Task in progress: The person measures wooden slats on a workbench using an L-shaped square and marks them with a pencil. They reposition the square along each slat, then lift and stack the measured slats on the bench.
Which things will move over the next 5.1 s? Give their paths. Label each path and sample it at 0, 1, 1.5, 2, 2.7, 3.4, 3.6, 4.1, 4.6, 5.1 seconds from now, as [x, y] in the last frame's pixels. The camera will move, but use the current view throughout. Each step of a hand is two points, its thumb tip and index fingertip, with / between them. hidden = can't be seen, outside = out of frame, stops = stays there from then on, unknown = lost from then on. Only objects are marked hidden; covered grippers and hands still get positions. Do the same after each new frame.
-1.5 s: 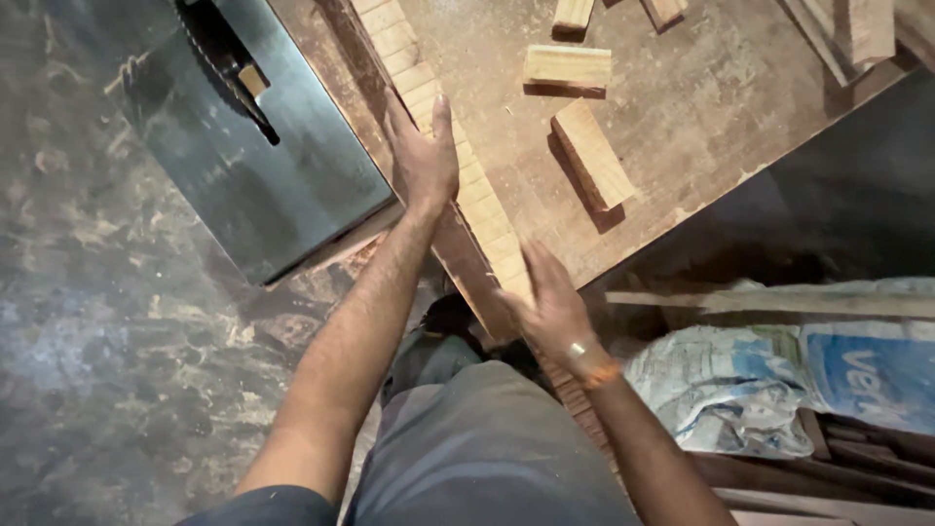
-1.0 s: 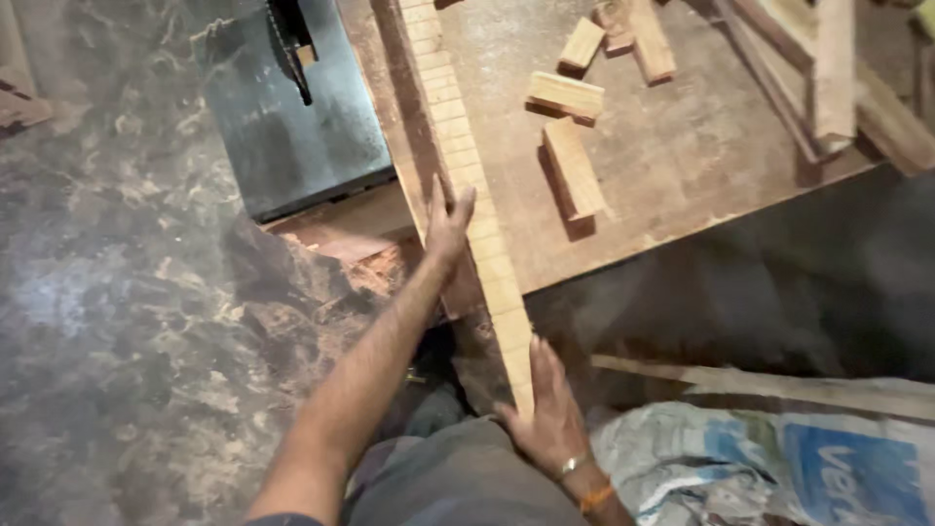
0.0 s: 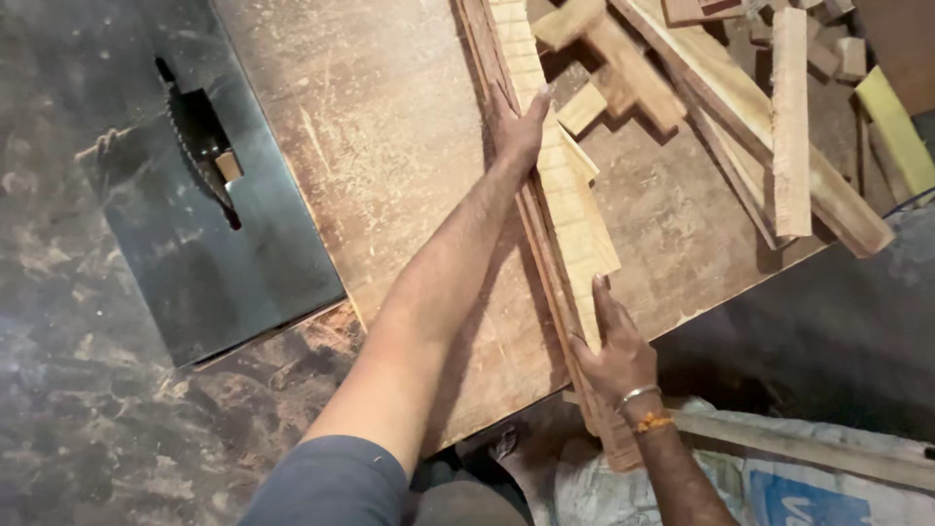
bundle of long wooden slats: [544, 205] [521, 175] hidden hidden hidden hidden hidden hidden hidden hidden
left hand: [549, 86]/[487, 76] [427, 431]/[425, 419] outside/[141, 523] outside outside outside outside outside outside outside
right hand: [573, 337]/[602, 274] [467, 435]/[462, 416] [212, 497]/[206, 487] outside outside outside outside outside outside outside

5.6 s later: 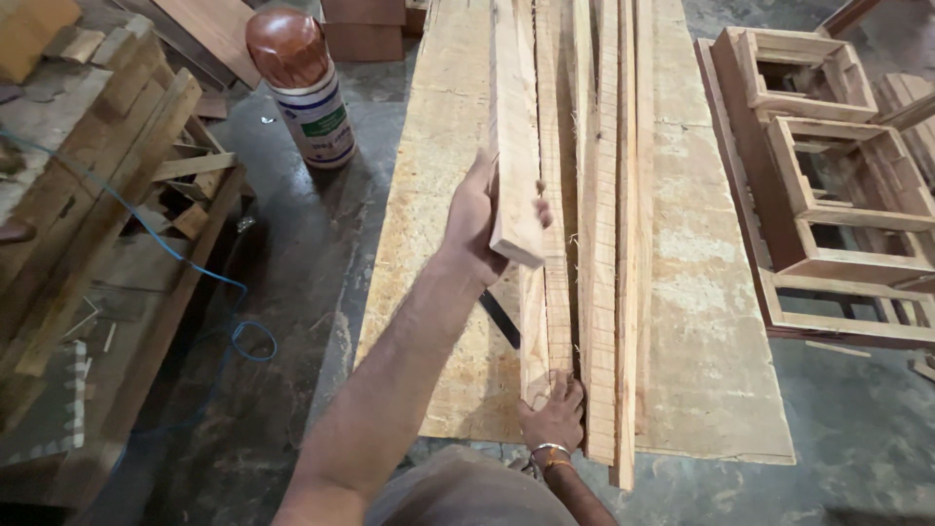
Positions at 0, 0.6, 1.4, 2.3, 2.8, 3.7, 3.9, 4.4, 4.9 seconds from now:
pale wooden slat: [514, 117] [501, 149] [459, 155] [490, 187] [487, 193] [458, 190] stops
wavy-grained wooden slat: [533, 300] [533, 300] [533, 300] [533, 300] [533, 300] [518, 207] [515, 200] [470, 204] [440, 221]
left hand: [479, 152]/[529, 164] [522, 259]/[498, 222] [435, 256]/[471, 264] [498, 345]/[488, 342] [511, 372]/[476, 346] [531, 277]/[539, 279] [518, 250]/[540, 270] [485, 261]/[491, 260] [458, 291]/[455, 295]
right hand: [519, 401]/[561, 372] [519, 403]/[560, 370] [520, 404]/[560, 371] [521, 410]/[563, 377] [523, 412]/[564, 377] [538, 352]/[503, 351] [513, 345]/[498, 335] [480, 360]/[446, 370] [459, 336]/[439, 345]

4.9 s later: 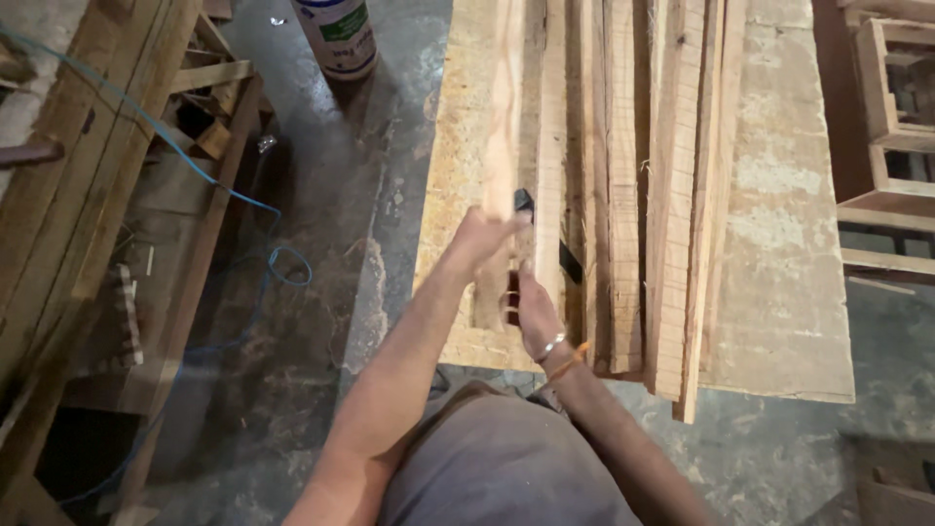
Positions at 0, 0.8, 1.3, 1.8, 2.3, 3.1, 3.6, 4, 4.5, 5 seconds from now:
pale wooden slat: [551, 146] [553, 133] [565, 135] [555, 135] [555, 135] [546, 126] [533, 115] [519, 121] [516, 112] [516, 112]
wavy-grained wooden slat: [501, 139] [470, 123] stops
L-shaped metal try square: [526, 205] [524, 203] [475, 174] [593, 209] [756, 324] [764, 323] stops
wavy-grained wooden slat: [593, 161] [593, 161] [593, 161] [593, 161] [593, 161] [593, 161] [593, 161] [593, 161] [593, 142] [571, 119]
left hand: [526, 219]/[518, 223] [495, 229]/[494, 202] [450, 207]/[430, 194] [591, 265]/[584, 281] [676, 331]/[675, 328] [542, 289]/[513, 274] [537, 250]/[526, 250] [526, 250]/[502, 243] [545, 277]/[535, 257] [533, 259]/[526, 251]
right hand: [523, 267]/[499, 275] [536, 306]/[562, 292] [552, 318]/[581, 301] [598, 271]/[592, 264] [717, 325]/[708, 326] [537, 314]/[545, 299] [490, 308]/[518, 309] [491, 308]/[513, 306] [560, 332]/[599, 314] [531, 323]/[559, 309]

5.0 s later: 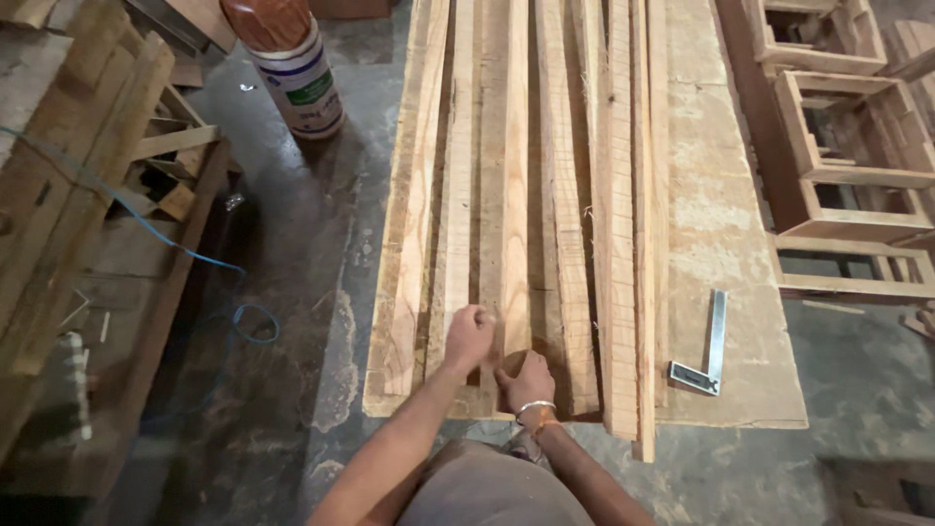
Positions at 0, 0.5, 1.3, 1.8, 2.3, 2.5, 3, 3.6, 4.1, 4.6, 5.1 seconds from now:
saw-marked wooden slat: [564, 183] [564, 183] [564, 187] [542, 189] [525, 179] [533, 187] [526, 196] [491, 178] [463, 185] [457, 195] [458, 187]
thin cracked wooden slat: hidden hidden hidden [562, 192] [562, 192] [562, 192] [562, 192] [562, 192] [562, 192] [562, 198] [535, 181]
left hand: [490, 308]/[483, 301] [500, 284]/[499, 287] [516, 313]/[515, 316] [542, 268]/[570, 296] [503, 254]/[545, 273] [550, 272]/[517, 267] [526, 263]/[534, 273] [490, 260]/[499, 268] [472, 281]/[453, 281] [464, 297]/[449, 280] [530, 272]/[541, 286]
right hand: [494, 371]/[521, 355] [541, 294]/[517, 275] [564, 365]/[592, 350] [536, 323]/[550, 294] [500, 350]/[538, 314] [541, 342]/[520, 328] [498, 379]/[506, 378] [469, 375]/[488, 371] [447, 367]/[470, 353] [560, 380]/[589, 371] [529, 342]/[523, 330]

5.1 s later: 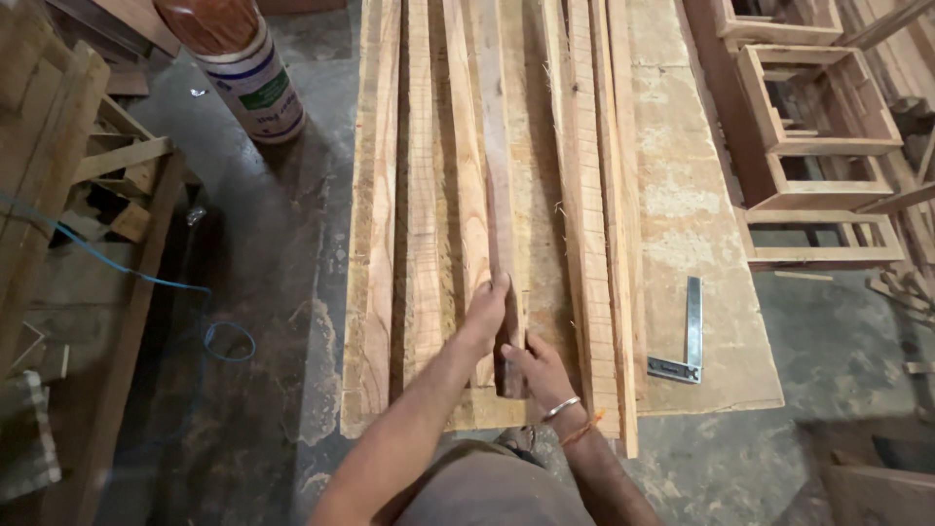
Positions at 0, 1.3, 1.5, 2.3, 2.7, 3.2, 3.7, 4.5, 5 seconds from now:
thin cracked wooden slat: [500, 183] [449, 194] [439, 209] [306, 248] [204, 217] [278, 185] [306, 142] [386, 71] [448, 81]
left hand: [503, 274]/[516, 287] [466, 320]/[500, 333] [451, 322]/[485, 339] [343, 397]/[355, 380] [182, 382]/[214, 361] [177, 380]/[176, 362] [195, 308]/[181, 288] [253, 120]/[253, 100] [334, 46]/[345, 27]
right hand: [506, 347]/[500, 335] [465, 380]/[448, 380] [451, 395]/[432, 400] [268, 522]/[305, 452] [115, 470]/[150, 425] [263, 265]/[272, 275] [284, 151]/[289, 161] [358, 88]/[366, 93] [431, 87]/[436, 86]

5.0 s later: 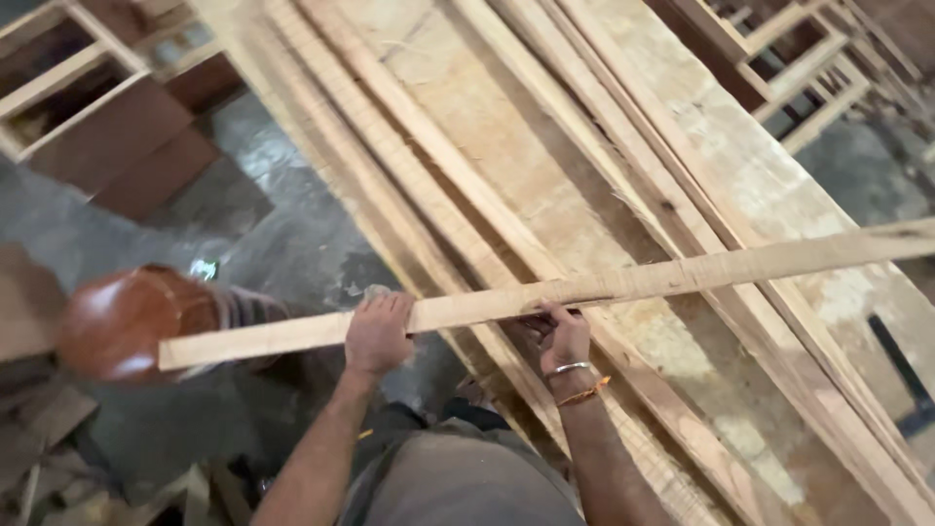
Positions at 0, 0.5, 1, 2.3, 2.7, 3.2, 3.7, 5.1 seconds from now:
wavy-grained wooden slat: [511, 231] [511, 231] [511, 231] [511, 231] [511, 231] [511, 231] [511, 231] [590, 256]
saw-marked wooden slat: [460, 241] [460, 241] [460, 241] [535, 341] [536, 342] [560, 374] [566, 363] [522, 308]
thin cracked wooden slat: [570, 292] [601, 226] [639, 230] [667, 286] stops
left hand: [414, 329]/[413, 302] [492, 198]/[509, 184] [532, 235]/[549, 222] [514, 341]/[526, 338] [507, 356]/[530, 341] [505, 352]/[529, 333] [533, 385]/[548, 352] [531, 325]/[517, 313]
right hand: [547, 303]/[546, 295] [610, 271]/[601, 272] [587, 273]/[588, 277] [599, 476]/[622, 463] [595, 479]/[620, 464] [596, 474]/[616, 465] [660, 454]/[682, 448] [765, 412]/[764, 404]

